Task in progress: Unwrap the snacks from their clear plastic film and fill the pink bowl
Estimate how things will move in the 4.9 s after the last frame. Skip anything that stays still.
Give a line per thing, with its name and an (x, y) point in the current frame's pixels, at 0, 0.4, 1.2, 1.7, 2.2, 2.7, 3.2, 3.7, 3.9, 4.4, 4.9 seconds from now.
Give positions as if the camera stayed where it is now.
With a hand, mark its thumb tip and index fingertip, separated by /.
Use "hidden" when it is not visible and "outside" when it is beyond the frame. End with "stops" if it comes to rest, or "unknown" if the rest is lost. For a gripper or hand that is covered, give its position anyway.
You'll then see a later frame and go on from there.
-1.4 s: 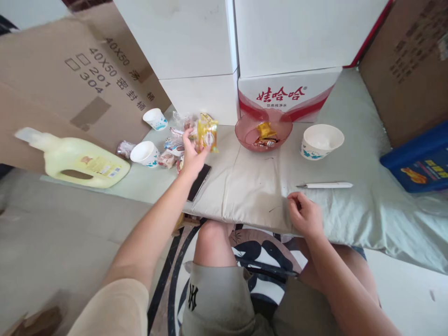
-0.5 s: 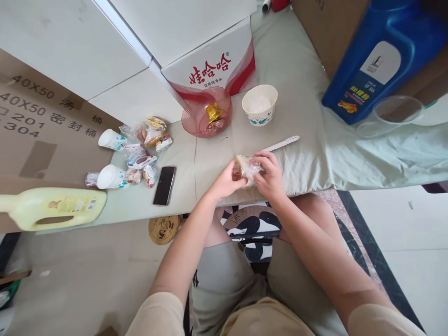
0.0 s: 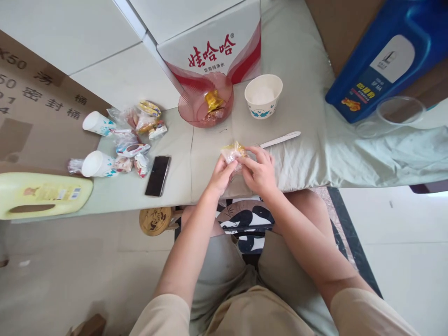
yellow snack packet: (234, 152) (230, 157) (228, 152) (235, 157) (241, 167) (230, 169) (232, 170) (235, 167) (236, 170) (234, 168) (235, 164)
clear plastic film: (232, 153) (234, 158) (230, 153) (237, 156) (237, 168) (229, 170) (229, 171) (236, 168) (232, 179) (232, 180) (227, 173)
white utility knife: (281, 140) (275, 143) (262, 169) (272, 154) stops
left hand: (236, 161)/(235, 151) (236, 164)/(232, 156) (232, 158)/(228, 155) (242, 163)/(228, 155) (233, 166)/(226, 161) (204, 175)/(189, 158) (206, 170)/(204, 172) (214, 185)/(216, 188) (210, 194)/(215, 198) (217, 180)/(222, 169) (204, 155)/(209, 156)
right hand: (246, 165)/(237, 161) (276, 148)/(269, 139) (259, 169)/(256, 167) (273, 161)/(263, 147) (251, 174)/(246, 159) (270, 169)/(265, 160) (261, 163)/(255, 164) (254, 176)/(248, 176) (252, 192)/(260, 188) (245, 177)/(238, 165) (238, 171)/(227, 158)

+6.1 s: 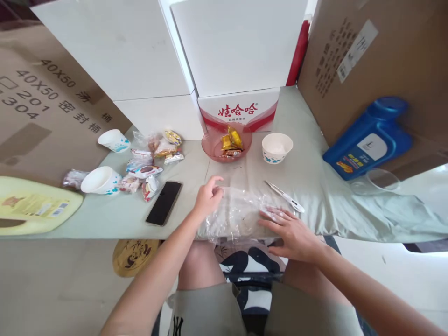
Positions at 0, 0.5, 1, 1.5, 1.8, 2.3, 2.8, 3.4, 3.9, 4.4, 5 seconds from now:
clear plastic film: (239, 212) (254, 205) (251, 206) (246, 204) (248, 205) (245, 210) (251, 231) (256, 206) (258, 211) (264, 216) (264, 218)
left hand: (222, 191)/(225, 183) (246, 222)/(245, 207) (220, 211)/(223, 214) (214, 194)/(215, 196) (214, 197)/(216, 200) (215, 204)/(214, 193) (230, 199)/(241, 187) (244, 187)/(245, 187) (249, 202)/(250, 201) (243, 196)/(244, 211) (250, 202)/(245, 202)
right hand: (269, 245)/(258, 224) (274, 223)/(268, 204) (289, 225)/(282, 228) (285, 204)/(286, 208) (283, 192)/(284, 195) (283, 209)/(271, 194) (259, 218)/(259, 194) (263, 202)/(265, 202) (268, 211)/(263, 210) (288, 204)/(280, 217) (285, 208)/(286, 197)

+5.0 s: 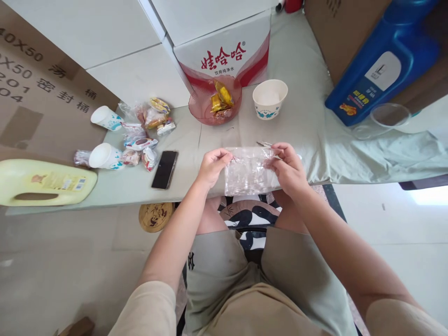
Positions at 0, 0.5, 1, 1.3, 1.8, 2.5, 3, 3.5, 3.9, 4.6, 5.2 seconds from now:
clear plastic film: (249, 171) (246, 164) (245, 161) (250, 175) (245, 139) (273, 87) (277, 97) hidden hidden hidden hidden
red and white snack packet: (154, 117) (154, 117) (154, 117) (154, 117) (154, 117) (154, 117) (154, 117) (154, 117) (154, 117) (152, 115) (225, 125)
clear plastic film: hidden hidden hidden hidden hidden hidden hidden hidden (150, 116) (151, 113) (225, 123)
left hand: (234, 156)/(231, 159) (226, 160)/(220, 145) (237, 164)/(237, 158) (229, 161)/(228, 169) (238, 153)/(230, 145) (264, 93)/(268, 85) (264, 107)/(274, 109) (227, 105)/(231, 100) (165, 143)/(164, 138) (163, 125)/(160, 120) (231, 134)/(222, 122)
right hand: (270, 159)/(271, 149) (257, 161)/(258, 155) (254, 163)/(255, 160) (275, 155)/(265, 170) (252, 147)/(256, 149) (267, 125)/(263, 131) (272, 120)/(266, 128) (274, 127)/(268, 136) (264, 135)/(263, 144) (259, 140)/(257, 150) (282, 146)/(277, 145)

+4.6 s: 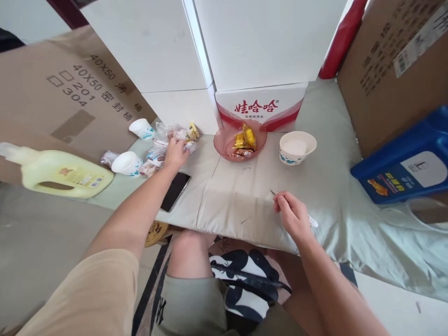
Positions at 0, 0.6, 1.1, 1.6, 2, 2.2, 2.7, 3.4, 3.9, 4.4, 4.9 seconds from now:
white utility knife: (294, 208) (291, 198) (284, 184) (275, 184) (302, 184) (305, 178) (313, 191) stops
red and white snack packet: (182, 140) (246, 169) (265, 176) (265, 177) (264, 174) (266, 177) (265, 196) (267, 197) (266, 192) (264, 200) (273, 190)
clear plastic film: (182, 139) (246, 168) (265, 175) (265, 176) (266, 173) (268, 176) (259, 190) (262, 195) (267, 194) (269, 210) (273, 197)
left hand: (189, 151)/(188, 146) (250, 181)/(243, 164) (264, 180)/(258, 163) (264, 185)/(259, 169) (266, 184)/(261, 169) (262, 178)/(258, 177) (248, 187)/(243, 174) (239, 190)/(238, 185) (251, 192)/(253, 187) (248, 224)/(248, 227) (270, 199)/(275, 184)
right hand: (278, 196)/(273, 203) (301, 205)/(295, 201) (292, 192)/(284, 189) (284, 190)/(278, 192) (310, 194)/(307, 189) (293, 191)/(289, 181) (278, 199)/(269, 181) (292, 198)/(284, 194) (284, 196)/(280, 181) (280, 226)/(275, 216) (282, 215)/(281, 185)

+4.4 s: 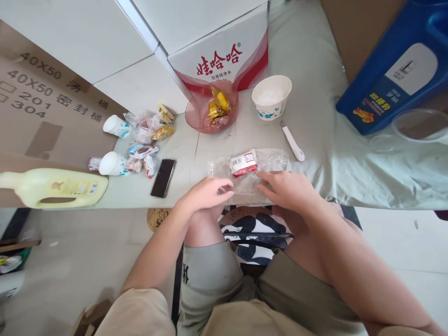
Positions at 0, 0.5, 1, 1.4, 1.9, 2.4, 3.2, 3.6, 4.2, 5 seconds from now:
red and white snack packet: (244, 163) (252, 152) (232, 131) (211, 108) (221, 117) (225, 114) stops
clear plastic film: (248, 172) (251, 158) (251, 155) (249, 154) (247, 153) (248, 155) (241, 167) (236, 181) (229, 202) (233, 195)
left hand: (231, 190)/(233, 193) (251, 162)/(254, 146) (229, 123)/(231, 125) (214, 110)/(210, 110) (217, 121)/(216, 116) (220, 117)/(220, 115) (204, 149)/(211, 159) unknown
right hand: (261, 185)/(259, 177) (264, 173)/(259, 145) (266, 175)/(260, 146) (265, 174)/(260, 148) (264, 174)/(260, 151) (263, 173)/(259, 153) (269, 167)/(269, 169) unknown

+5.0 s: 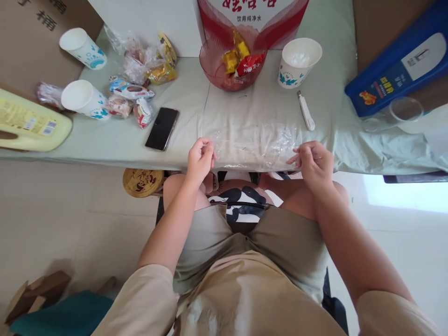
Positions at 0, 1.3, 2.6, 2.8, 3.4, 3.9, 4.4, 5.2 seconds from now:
clear plastic film: (253, 146) (252, 153) (258, 147) (258, 147) (257, 109) (257, 128) (259, 133) (259, 143)
left hand: (215, 141)/(213, 148) (219, 150)/(212, 142) (225, 136)/(227, 124) (227, 136)/(230, 125) (240, 123)/(241, 122) (245, 130)/(245, 125) (231, 119)/(237, 134) (242, 140)/(236, 132)
right hand: (301, 148)/(296, 154) (292, 156)/(301, 136) (278, 173)/(281, 153) (273, 152)/(276, 131) (264, 122)/(269, 129) (263, 132)/(264, 131) (270, 135)/(272, 140) (278, 129)/(277, 119)

